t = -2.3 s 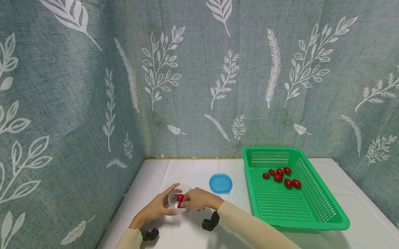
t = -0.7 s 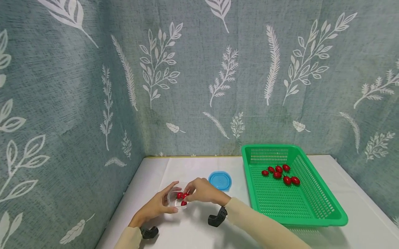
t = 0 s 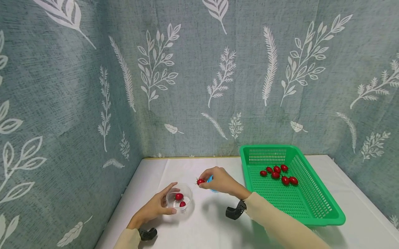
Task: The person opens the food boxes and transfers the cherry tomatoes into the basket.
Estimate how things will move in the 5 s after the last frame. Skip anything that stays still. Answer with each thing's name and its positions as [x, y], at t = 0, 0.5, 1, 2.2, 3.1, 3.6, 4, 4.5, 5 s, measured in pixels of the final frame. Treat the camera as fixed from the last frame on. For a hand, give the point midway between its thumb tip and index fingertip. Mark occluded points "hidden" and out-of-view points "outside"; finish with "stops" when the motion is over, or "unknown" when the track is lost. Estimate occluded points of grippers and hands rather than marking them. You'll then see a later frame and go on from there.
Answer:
red cherry tomato: [201, 182] [217, 174] [232, 171] [264, 170] [273, 177] [274, 178] [272, 183] stops
right hand: [194, 184] [209, 175] [224, 172] [256, 171] [267, 179] [269, 180] [267, 177] [253, 169] [235, 166]

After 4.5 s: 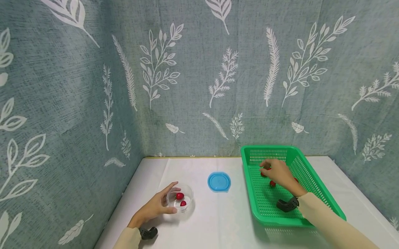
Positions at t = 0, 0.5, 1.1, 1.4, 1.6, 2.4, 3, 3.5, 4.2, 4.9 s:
red cherry tomato: [183, 203] [183, 203] [183, 203] [183, 203] [183, 203] [183, 203] [183, 203] [182, 204] [183, 199] [185, 193]
right hand: [254, 169] [236, 166] [209, 176] [196, 182] [190, 184] [177, 194] [178, 201] [177, 204] [178, 206] [180, 194]

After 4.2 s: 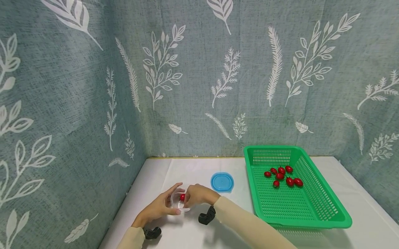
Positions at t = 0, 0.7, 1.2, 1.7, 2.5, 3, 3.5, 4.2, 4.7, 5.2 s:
red cherry tomato: [186, 199] [187, 193] [195, 184] [205, 180] [225, 175] [238, 171] [251, 168] [263, 168] [266, 173] [269, 177]
right hand: [181, 206] [183, 194] [190, 185] [199, 181] [219, 176] [231, 172] [244, 168] [257, 168] [260, 174] [263, 178]

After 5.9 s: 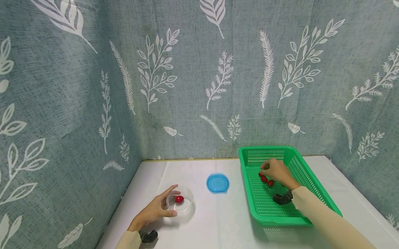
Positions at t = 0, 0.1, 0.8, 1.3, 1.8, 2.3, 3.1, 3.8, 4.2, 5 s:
red cherry tomato: [179, 199] [179, 199] [179, 199] [179, 199] [179, 199] [179, 199] [179, 199] [176, 206] stops
right hand: [254, 171] [251, 169] [225, 169] [206, 176] [191, 185] [180, 194] [179, 200] [174, 204] [174, 207] [173, 207]

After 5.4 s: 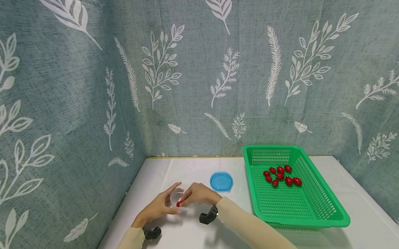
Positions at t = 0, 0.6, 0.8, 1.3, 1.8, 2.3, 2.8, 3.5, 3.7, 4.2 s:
red cherry tomato: [179, 204] [184, 197] [187, 195] [193, 188] [205, 182] [223, 177] [239, 174] [262, 175] [268, 177] [279, 179]
right hand: [176, 204] [179, 199] [182, 196] [187, 190] [199, 184] [216, 178] [232, 175] [255, 176] [260, 177] [271, 179]

